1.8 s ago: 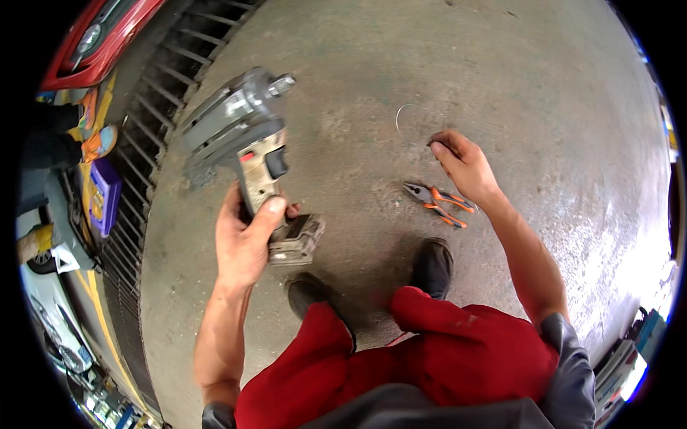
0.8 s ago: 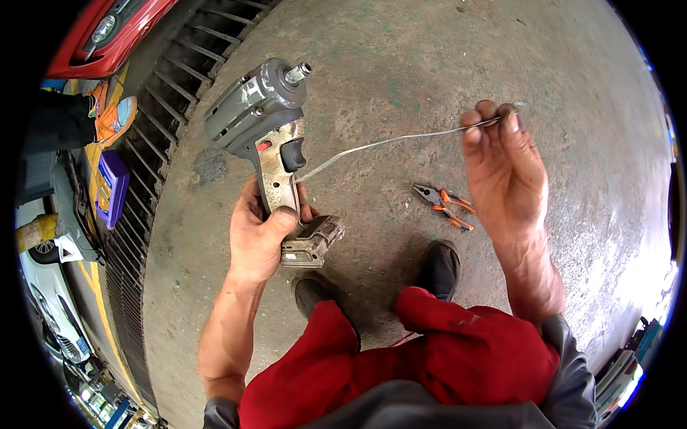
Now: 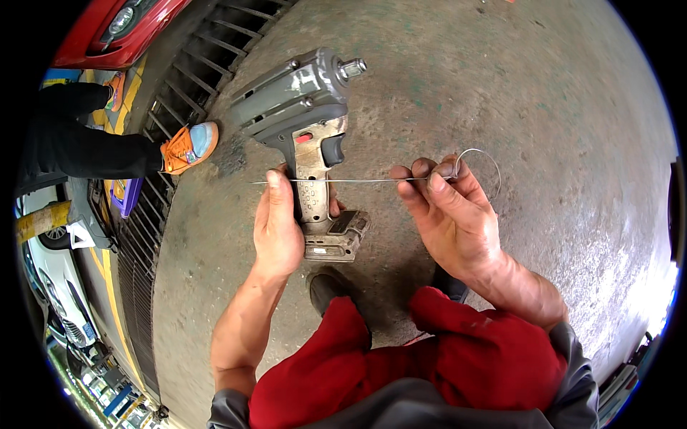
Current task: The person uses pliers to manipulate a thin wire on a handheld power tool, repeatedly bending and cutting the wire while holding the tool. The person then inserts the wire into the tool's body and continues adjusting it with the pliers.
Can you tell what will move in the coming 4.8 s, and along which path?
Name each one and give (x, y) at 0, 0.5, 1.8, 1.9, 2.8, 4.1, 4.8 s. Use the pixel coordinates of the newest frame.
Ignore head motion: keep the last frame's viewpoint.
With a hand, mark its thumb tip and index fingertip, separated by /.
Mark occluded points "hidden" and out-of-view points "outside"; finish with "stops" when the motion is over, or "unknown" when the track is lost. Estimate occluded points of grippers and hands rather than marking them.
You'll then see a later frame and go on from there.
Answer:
grey cordless impact wrench: (304, 137) (315, 142) (354, 175) (356, 179) (357, 181) (345, 170) (311, 169)
thin metal wire: (392, 179) (368, 189) (344, 212) (345, 215) (339, 229) (339, 208) (311, 212)
left hand: (267, 170)/(321, 176) (295, 169)/(318, 172) (310, 181)/(354, 197) (314, 185)/(359, 202) (307, 185)/(357, 208) (325, 208)/(340, 180) (300, 206)/(322, 173)
right hand: (439, 181)/(442, 174) (380, 228)/(380, 176) (370, 218)/(356, 185) (372, 226)/(353, 185) (364, 237)/(344, 198) (354, 215)/(353, 189) (336, 218)/(346, 204)

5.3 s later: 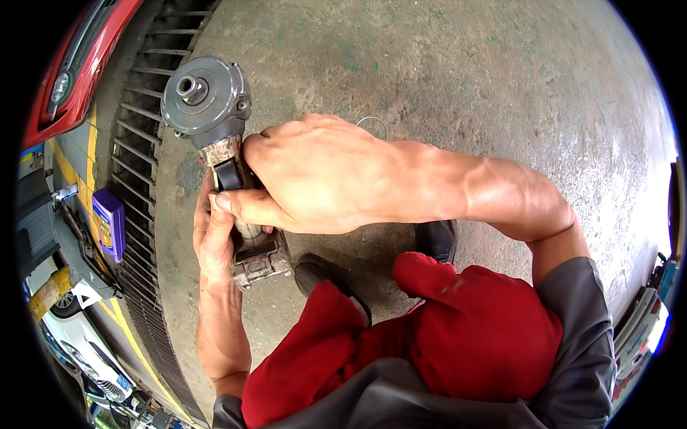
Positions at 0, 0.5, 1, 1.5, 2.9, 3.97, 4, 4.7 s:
grey cordless impact wrench: (221, 152) (230, 158) (217, 165) (209, 167) (223, 172) (218, 185) (217, 185) (230, 186)
thin metal wire: (370, 118) (367, 128) (303, 190) (317, 168) (335, 177) (327, 187) (330, 191) (330, 179)
orange-handled pliers: (387, 200) (387, 200) (387, 200) (387, 200) (400, 197) (341, 212) (343, 212) (341, 204)
left hand: (218, 195)/(233, 157) (221, 185)/(247, 158) (205, 198)/(249, 181) (198, 204)/(249, 180) (208, 203)/(263, 182) (207, 223)/(257, 191) (207, 223)/(258, 192) (213, 225)/(272, 199)
right hand: (237, 203)/(289, 183) (246, 209)/(280, 179) (305, 262)/(303, 236) (285, 207)/(287, 194) (408, 217)/(406, 200) (344, 226)/(346, 195) (342, 225)/(347, 195) (340, 218)/(347, 192)

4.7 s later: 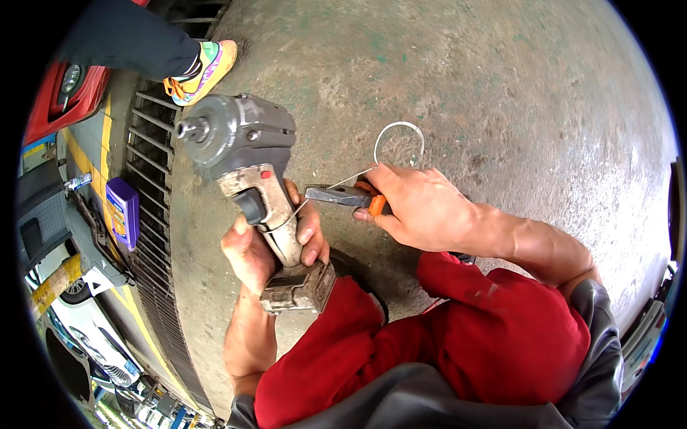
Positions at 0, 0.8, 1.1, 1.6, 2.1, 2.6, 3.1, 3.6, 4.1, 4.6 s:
grey cordless impact wrench: (252, 178) (252, 172) (250, 158) (244, 169) (253, 181) (233, 168) (235, 167) (219, 164) (219, 166) (235, 158)
thin metal wire: (360, 174) (361, 163) (360, 160) (361, 156) (339, 161) (325, 173) (327, 174) (315, 153) (271, 185) (271, 187)
orange-handled pliers: (368, 199) (377, 187) (373, 184) (371, 194) (362, 212) (398, 200) (390, 174) (383, 180) (345, 143) (349, 132)
left hand: (233, 219)/(297, 192) (247, 204)/(285, 174) (255, 191)/(277, 167) (235, 209)/(289, 177) (236, 220)/(290, 186) (220, 208)/(277, 181) (225, 206)/(279, 182) (206, 201)/(260, 175) (201, 204)/(259, 177) (223, 194)/(277, 175)
right hand: (367, 214)/(375, 187) (391, 195)/(390, 172) (395, 189)/(395, 170) (382, 205)/(386, 180) (361, 226)/(379, 205) (400, 237)/(404, 229) (394, 203)/(400, 189) (406, 199)/(387, 169) (380, 132)/(334, 94) (372, 113)/(353, 99)

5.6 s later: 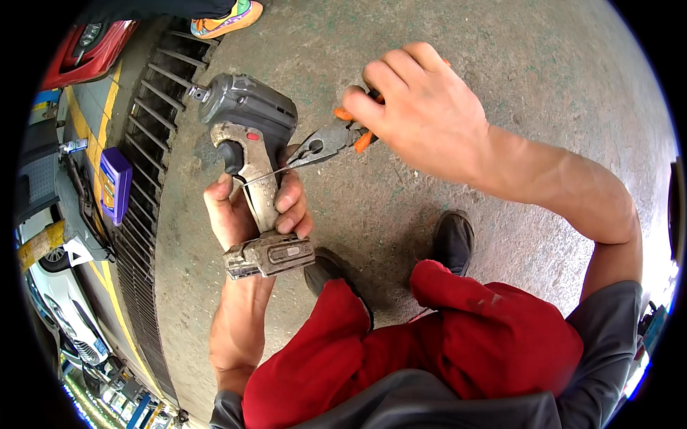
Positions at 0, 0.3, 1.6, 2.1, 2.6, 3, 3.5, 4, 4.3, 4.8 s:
grey cordless impact wrench: (248, 140) (253, 141) (242, 141) (249, 144) (280, 173) (266, 167) (264, 165) (265, 187) (281, 205) (248, 150)
thin metal wire: (281, 169) (280, 172) (270, 169) (281, 175) (370, 223) (360, 222) (367, 220) (368, 240) (388, 258) (365, 179)
orange-handled pliers: (354, 129) (352, 130) (344, 132) (356, 150) (384, 201) (375, 200) (374, 201) (380, 223) (397, 269) (388, 226)
left hand: (216, 171)/(284, 155) (224, 170)/(288, 147) (217, 171)/(272, 151) (216, 175)/(305, 152) (252, 202)/(329, 175) (241, 196)/(322, 170) (237, 200)/(320, 169) (231, 225)/(326, 188) (228, 232)/(322, 178) (216, 193)/(314, 156)
right hand: (377, 117)/(367, 103) (377, 116)/(363, 103) (368, 120)/(347, 86) (389, 141)/(372, 121) (392, 237)/(400, 203) (377, 237)/(397, 206) (389, 219)/(391, 194) (397, 246)/(403, 234) (409, 311)/(415, 313) (387, 261)/(384, 243)

